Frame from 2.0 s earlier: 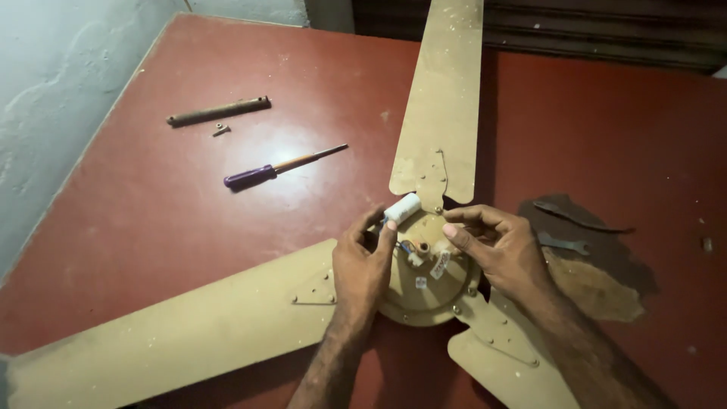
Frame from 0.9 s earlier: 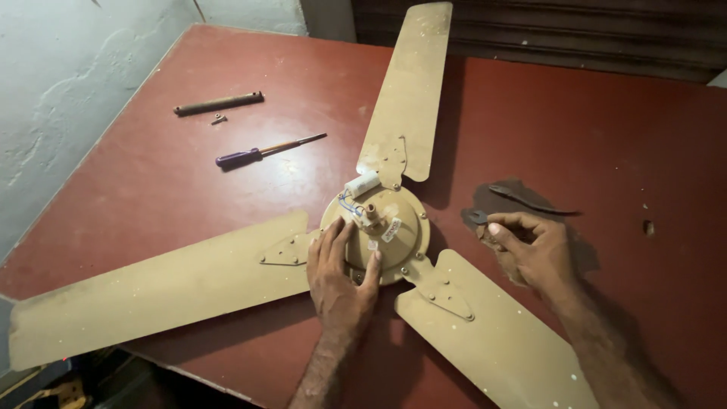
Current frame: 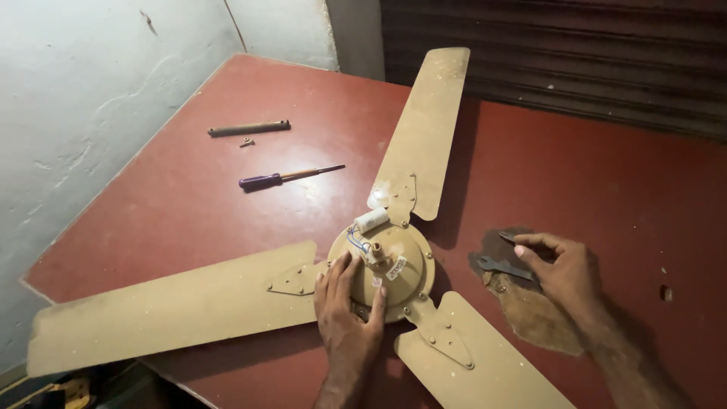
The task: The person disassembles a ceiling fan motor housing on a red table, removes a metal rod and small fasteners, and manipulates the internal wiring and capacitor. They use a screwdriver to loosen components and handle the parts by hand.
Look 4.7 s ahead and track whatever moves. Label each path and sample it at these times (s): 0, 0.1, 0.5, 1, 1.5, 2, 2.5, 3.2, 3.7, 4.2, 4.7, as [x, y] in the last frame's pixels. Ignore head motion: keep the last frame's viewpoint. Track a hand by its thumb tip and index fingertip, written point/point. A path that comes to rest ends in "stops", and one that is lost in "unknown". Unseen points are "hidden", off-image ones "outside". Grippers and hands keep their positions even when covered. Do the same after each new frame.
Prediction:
purple-handled screwdriver: [290, 176] [290, 176] [290, 176] [290, 176] [290, 176] [289, 167] [300, 172] [301, 181] [302, 170] [351, 172] [403, 206]
left hand: [381, 291]/[354, 258] [381, 289]/[355, 257] [388, 291]/[356, 261] [378, 284]/[347, 257] [297, 258]/[271, 235] [255, 205]/[234, 184] [267, 189]/[253, 162] [268, 182]/[268, 171] [263, 178]/[260, 168] [313, 201]/[308, 192] [377, 256]/[372, 242]
right hand: [517, 250]/[517, 238] [520, 245]/[521, 234] [512, 237]/[513, 225] [463, 225]/[462, 215] [369, 190]/[369, 178] [303, 174]/[303, 159] [315, 179]/[315, 165] [322, 180]/[323, 176] [335, 146]/[340, 144] [378, 144]/[380, 140] [412, 185]/[401, 182]

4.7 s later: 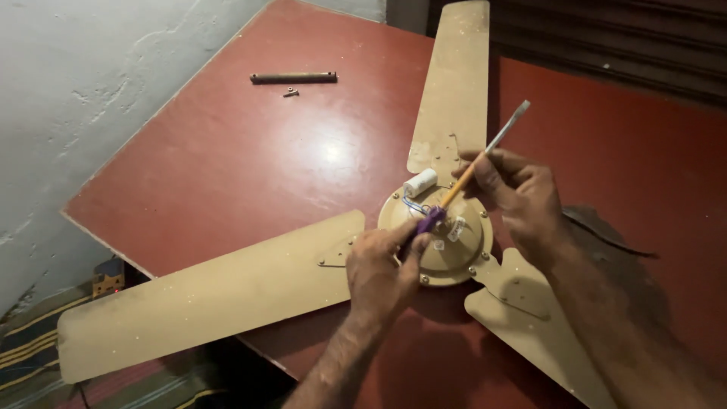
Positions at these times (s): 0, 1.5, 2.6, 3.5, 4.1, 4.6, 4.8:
beige three-blade ceiling fan: [436, 235] [433, 244] [422, 259] [421, 259] [422, 253] [432, 257] [431, 254]
purple-handled screwdriver: [458, 186] [466, 283] [456, 320] [469, 320] [575, 223] [482, 339] [483, 355]
white cylindrical capacitor: [420, 183] [420, 183] [416, 200] [451, 220] [446, 208] [461, 213] [461, 213]
left hand: [428, 238]/[421, 222] [436, 245]/[423, 230] [403, 251]/[405, 234] [410, 271]/[404, 262] [405, 269]/[398, 250] [417, 284]/[415, 268] [410, 284]/[409, 259]
right hand: [480, 164]/[463, 159] [477, 259]/[459, 261] [462, 298]/[451, 297] [478, 299]/[463, 296] [566, 219]/[554, 214] [479, 341]/[475, 331] [474, 349]/[478, 349]

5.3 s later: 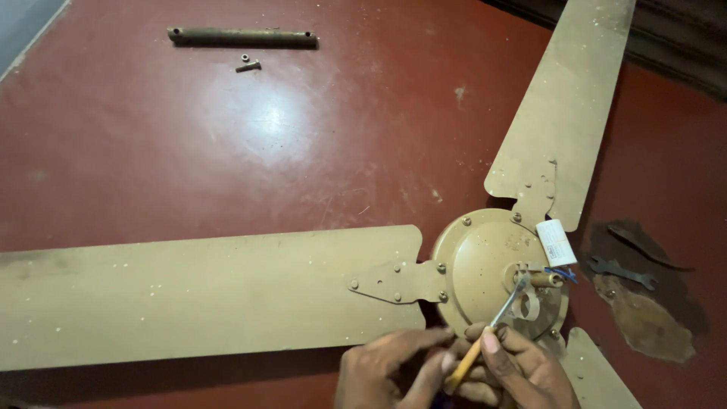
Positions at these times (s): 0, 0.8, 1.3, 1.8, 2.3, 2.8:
purple-handled screwdriver: [465, 365] [405, 319] [403, 286] [409, 284] stops
left hand: [442, 360]/[441, 334] [344, 357]/[338, 321] [315, 313]/[313, 272] [320, 308]/[318, 272] [324, 303]/[322, 269] [325, 300]/[326, 264]
right hand: [493, 331]/[471, 334] [457, 302]/[431, 306] [457, 290]/[431, 278] [461, 287]/[436, 277] [466, 286]/[441, 275] [467, 286]/[441, 275]

